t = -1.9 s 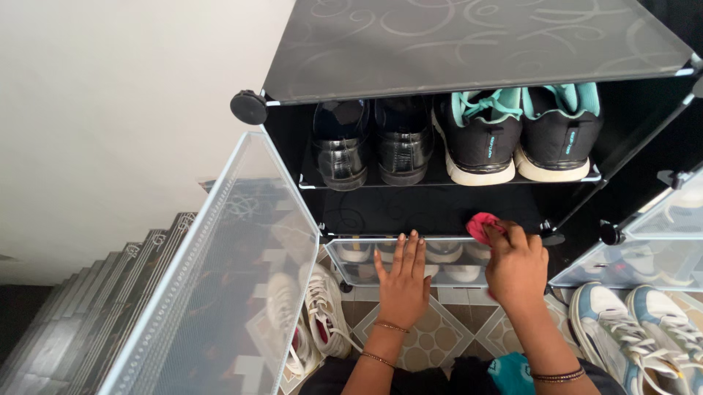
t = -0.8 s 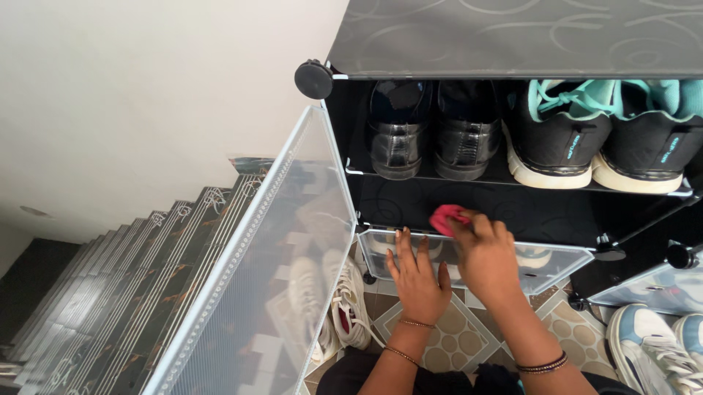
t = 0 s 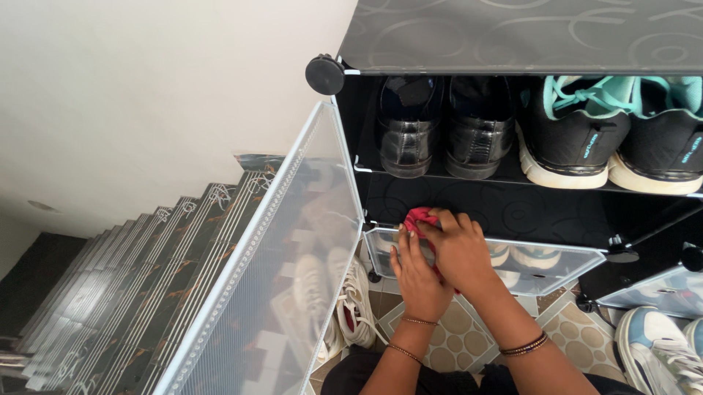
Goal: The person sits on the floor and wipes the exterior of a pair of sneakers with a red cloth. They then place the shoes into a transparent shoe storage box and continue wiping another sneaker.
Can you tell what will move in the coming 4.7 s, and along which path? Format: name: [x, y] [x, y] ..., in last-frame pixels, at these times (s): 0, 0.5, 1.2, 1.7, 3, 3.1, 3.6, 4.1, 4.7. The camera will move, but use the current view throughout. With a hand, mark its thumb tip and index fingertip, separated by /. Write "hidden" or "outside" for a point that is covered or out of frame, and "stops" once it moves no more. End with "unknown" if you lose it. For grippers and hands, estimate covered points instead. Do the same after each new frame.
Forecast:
red cloth: [418, 221] [405, 219] [390, 211] [385, 205] [372, 205] [380, 194] [371, 196] [370, 196] [373, 192]
left hand: [451, 263]/[415, 233] [443, 258]/[413, 235] [443, 250]/[403, 232] [444, 251]/[402, 230] [440, 248]/[404, 221] [440, 247]/[405, 221] [442, 252]/[403, 223] [441, 251]/[401, 223] [437, 248]/[394, 222]
right hand: [431, 240]/[420, 223] [421, 238]/[409, 221] [405, 232]/[393, 212] [403, 216]/[389, 198] [390, 216]/[378, 201] [395, 204]/[387, 188] [383, 209]/[378, 194] [379, 202]/[375, 190] [376, 194]/[376, 181]

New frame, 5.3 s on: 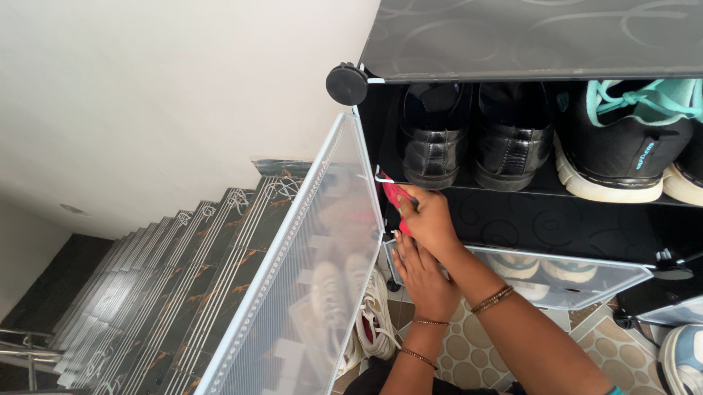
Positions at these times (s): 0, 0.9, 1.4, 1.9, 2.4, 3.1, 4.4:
red cloth: [395, 197] [388, 203] [395, 211] [397, 196] [396, 195] [448, 228] [410, 224]
left hand: [458, 258]/[418, 232] [447, 257]/[420, 219] [420, 258]/[398, 224] [431, 248]/[409, 221] [429, 246]/[411, 224] [430, 246]/[412, 226] [430, 254]/[409, 224]
right hand: [400, 198]/[398, 187] [406, 217]/[390, 205] [416, 219]/[395, 202] [413, 200]/[404, 183] [405, 193]/[401, 187] [384, 185]/[383, 184] [406, 210]/[396, 191]

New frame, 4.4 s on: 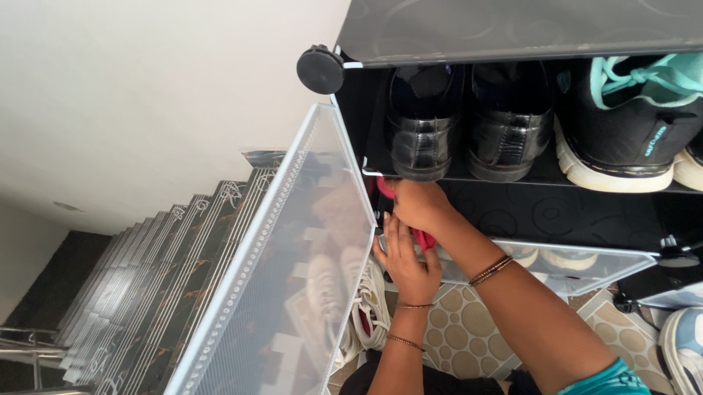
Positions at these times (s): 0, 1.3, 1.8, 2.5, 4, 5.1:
red cloth: [404, 215] [414, 217] [444, 223] [461, 231] [520, 229] [518, 230]
left hand: [426, 246]/[403, 216] [429, 241]/[399, 229] [434, 250]/[414, 223] [454, 260]/[431, 223] [457, 263]/[461, 238] [459, 260]/[461, 239]
right hand: [400, 201]/[389, 182] [430, 245]/[416, 230] [457, 253]/[443, 240] [467, 262]/[459, 245] [539, 258]/[517, 234] [536, 256]/[518, 241]

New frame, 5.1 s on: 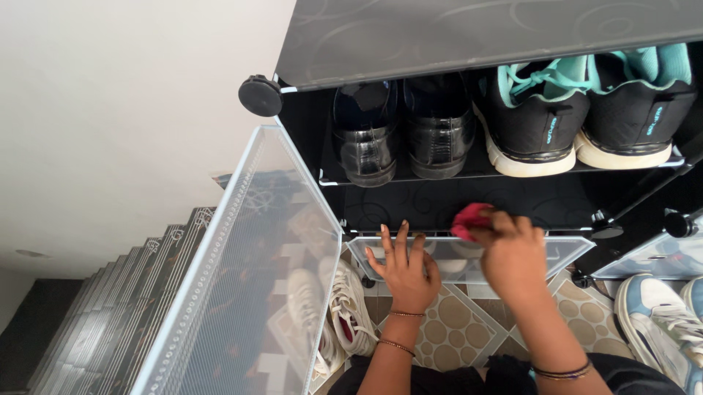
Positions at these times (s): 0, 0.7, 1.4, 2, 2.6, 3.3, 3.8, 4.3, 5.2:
red cloth: [471, 222] [508, 221] [532, 216] [455, 217] [442, 209] [428, 204] [463, 244] [483, 244] [515, 304]
left hand: [424, 256]/[423, 236] [447, 261]/[442, 230] [446, 259]/[443, 230] [448, 260]/[436, 230] [435, 256]/[420, 227] [435, 256]/[423, 227] [435, 255]/[424, 227] [436, 256]/[424, 228] [449, 298]/[426, 265]
right hand: [489, 244]/[472, 232] [525, 253]/[503, 231] [542, 242]/[525, 223] [471, 242]/[451, 228] [450, 215]/[439, 206] [438, 207]/[423, 200] [457, 190]/[454, 190] [486, 208]/[471, 197] [516, 278]/[495, 259]

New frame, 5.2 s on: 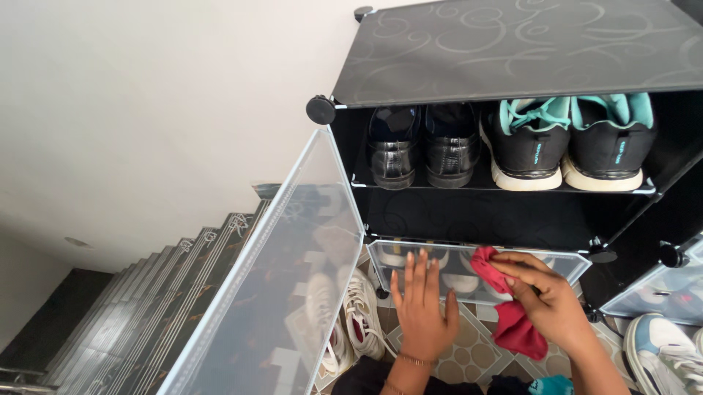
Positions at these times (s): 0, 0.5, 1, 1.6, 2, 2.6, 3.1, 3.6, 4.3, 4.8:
red cloth: [506, 302] [512, 322] [505, 330] [470, 244] [476, 238] [497, 239] [491, 251] [531, 261] [683, 389] outside
left hand: [450, 293]/[432, 261] [402, 374]/[385, 356] unknown
right hand: [508, 280]/[492, 262] [514, 300]/[495, 281] [504, 309]/[487, 290] [480, 263]/[468, 244] [486, 259]/[473, 240] [508, 257]/[495, 241] [499, 251]/[489, 241] [541, 262]/[533, 245] outside outside

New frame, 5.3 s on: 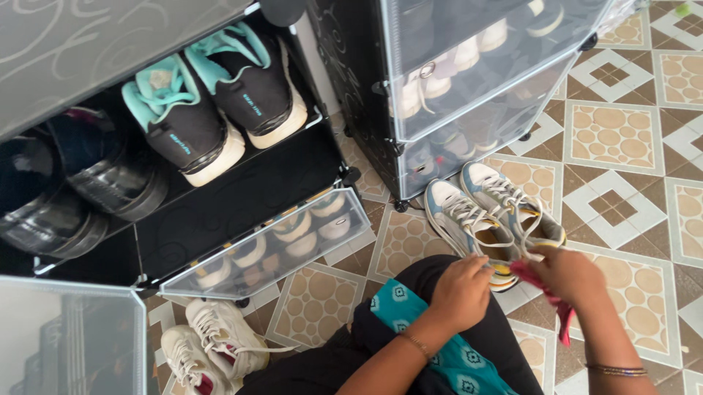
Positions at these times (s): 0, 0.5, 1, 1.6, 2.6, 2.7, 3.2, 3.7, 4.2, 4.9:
red cloth: [546, 290] [523, 289] [511, 274] [502, 291] [361, 264] [364, 256] [322, 243] [303, 260] [313, 255] [352, 224]
white and blue sneaker with yellow heel: [469, 233] [476, 225] [474, 231] [423, 255] [291, 283] [293, 279] [289, 288] [283, 288] stops
left hand: [486, 285]/[490, 268] [501, 281]/[499, 265] [491, 279]/[492, 251] [435, 299]/[431, 277] [245, 289]/[229, 300] [249, 285]/[232, 298] [267, 289]/[250, 288] [257, 288]/[237, 289] [324, 296]/[311, 280] [316, 276]/[310, 266]
right hand: [526, 262]/[531, 253] [511, 270]/[518, 263] [514, 261]/[519, 249] [496, 277]/[499, 256] [358, 255]/[350, 245] [360, 245]/[352, 232] [326, 249]/[327, 235] [313, 268]/[301, 255] [318, 262]/[312, 246] [353, 234]/[355, 219]

